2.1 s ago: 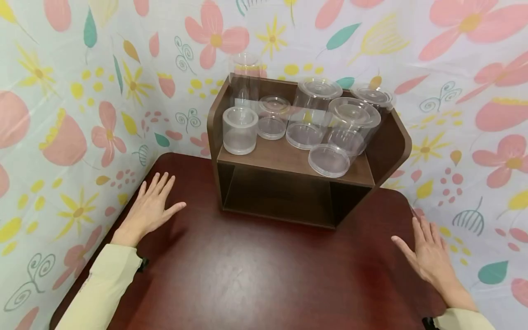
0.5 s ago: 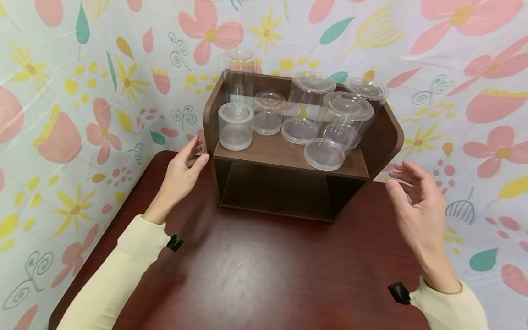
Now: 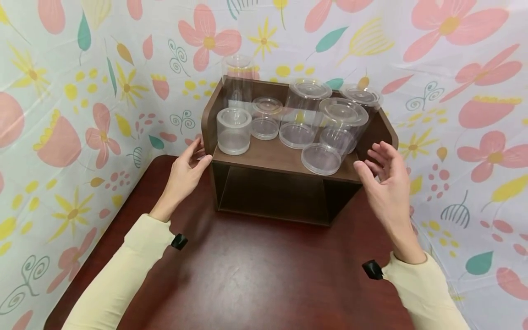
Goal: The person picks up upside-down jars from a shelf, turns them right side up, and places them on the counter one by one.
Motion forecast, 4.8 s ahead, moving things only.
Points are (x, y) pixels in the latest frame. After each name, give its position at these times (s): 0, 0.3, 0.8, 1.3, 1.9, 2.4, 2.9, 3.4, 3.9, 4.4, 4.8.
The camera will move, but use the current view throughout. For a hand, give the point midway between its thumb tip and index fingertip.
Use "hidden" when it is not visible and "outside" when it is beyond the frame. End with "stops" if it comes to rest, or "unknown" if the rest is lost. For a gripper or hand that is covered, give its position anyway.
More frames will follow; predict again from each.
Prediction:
large clear plastic jar: (332, 135) (332, 135) (332, 135) (332, 135) (333, 135) (333, 135) (346, 141) (354, 147) (351, 163) (346, 180) (338, 191)
right hand: (378, 152) (371, 139) (360, 126) (353, 121) (351, 120) (352, 121) (370, 127) (381, 135) (377, 155) (373, 172) (366, 185)

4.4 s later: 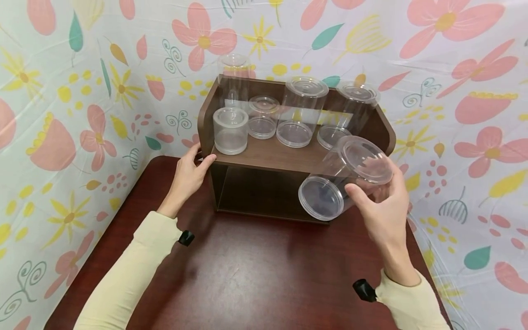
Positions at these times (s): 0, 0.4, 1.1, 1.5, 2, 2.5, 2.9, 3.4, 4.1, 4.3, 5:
large clear plastic jar: (344, 179) (336, 190) (318, 206) (315, 210) (311, 214) (309, 215) (308, 216) (305, 215) (299, 216) (297, 215) (294, 213)
left hand: (221, 149) (220, 149) (220, 149) (221, 149) (210, 152) (223, 173) (245, 193) (273, 218) (282, 227) stops
right hand: (371, 171) (364, 183) (344, 198) (339, 203) (335, 208) (334, 209) (332, 209) (329, 208) (326, 209) stops

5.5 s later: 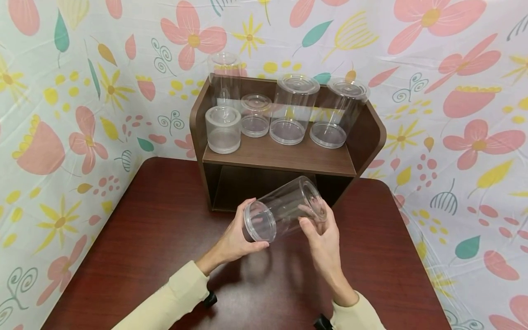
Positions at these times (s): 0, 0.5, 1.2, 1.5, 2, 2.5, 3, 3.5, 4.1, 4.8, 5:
large clear plastic jar: (284, 210) (274, 207) (261, 210) (256, 212) (255, 214) (259, 211) (264, 209) (267, 210) (269, 214) (272, 221) (273, 221)
left hand: (271, 222) (259, 217) (242, 212) (240, 209) (245, 208) (255, 201) (267, 196) (273, 198) (279, 203) (286, 211) (286, 212)
right hand: (316, 208) (339, 196) (376, 174) (369, 166) (365, 167) stops

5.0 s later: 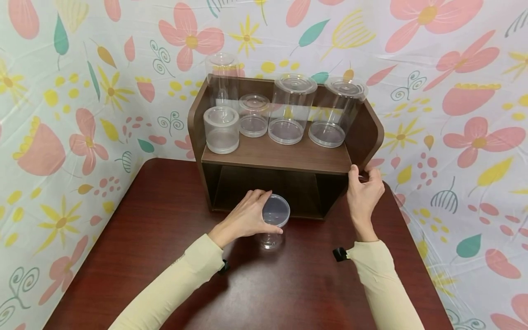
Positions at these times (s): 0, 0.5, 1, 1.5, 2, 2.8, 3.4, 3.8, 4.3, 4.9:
small frosted plastic jar: (222, 130) (222, 130) (222, 130) (222, 130) (222, 130) (222, 130) (227, 129) (228, 129) (228, 129) (235, 135)
left hand: (285, 211) (286, 213) (286, 212) (274, 187) (240, 149) (230, 126) (230, 117) (233, 112) (236, 114) (241, 118)

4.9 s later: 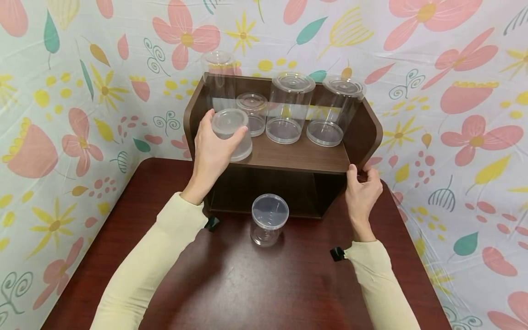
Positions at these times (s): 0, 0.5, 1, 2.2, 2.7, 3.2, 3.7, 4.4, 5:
small frosted plastic jar: (232, 135) (231, 145) (230, 161) (248, 189) (256, 193) (261, 194) (264, 195) (266, 196) (270, 197)
left hand: (238, 117) (234, 128) (229, 144) (247, 176) (255, 181) (259, 182) (263, 183) (266, 183) (269, 184)
right hand: (363, 169) (363, 168) (363, 168) (362, 166) (362, 167) (366, 172) (349, 187) (308, 201) (294, 206)

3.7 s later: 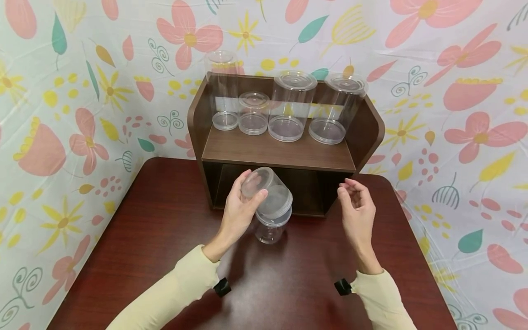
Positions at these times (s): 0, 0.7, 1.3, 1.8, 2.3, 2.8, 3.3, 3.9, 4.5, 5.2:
small frosted plastic jar: (267, 192) (269, 193) (273, 194) (273, 194) (274, 195) (282, 194) (294, 192) (311, 192) (322, 193) (333, 192)
left hand: (266, 180) (268, 181) (272, 182) (272, 183) (271, 183) (262, 181) (241, 175) (219, 169) (204, 157) (209, 148)
right hand: (352, 185) (311, 198) (297, 204) (292, 204) (292, 204) (301, 203) (314, 200) (331, 196) (345, 194) (353, 188)

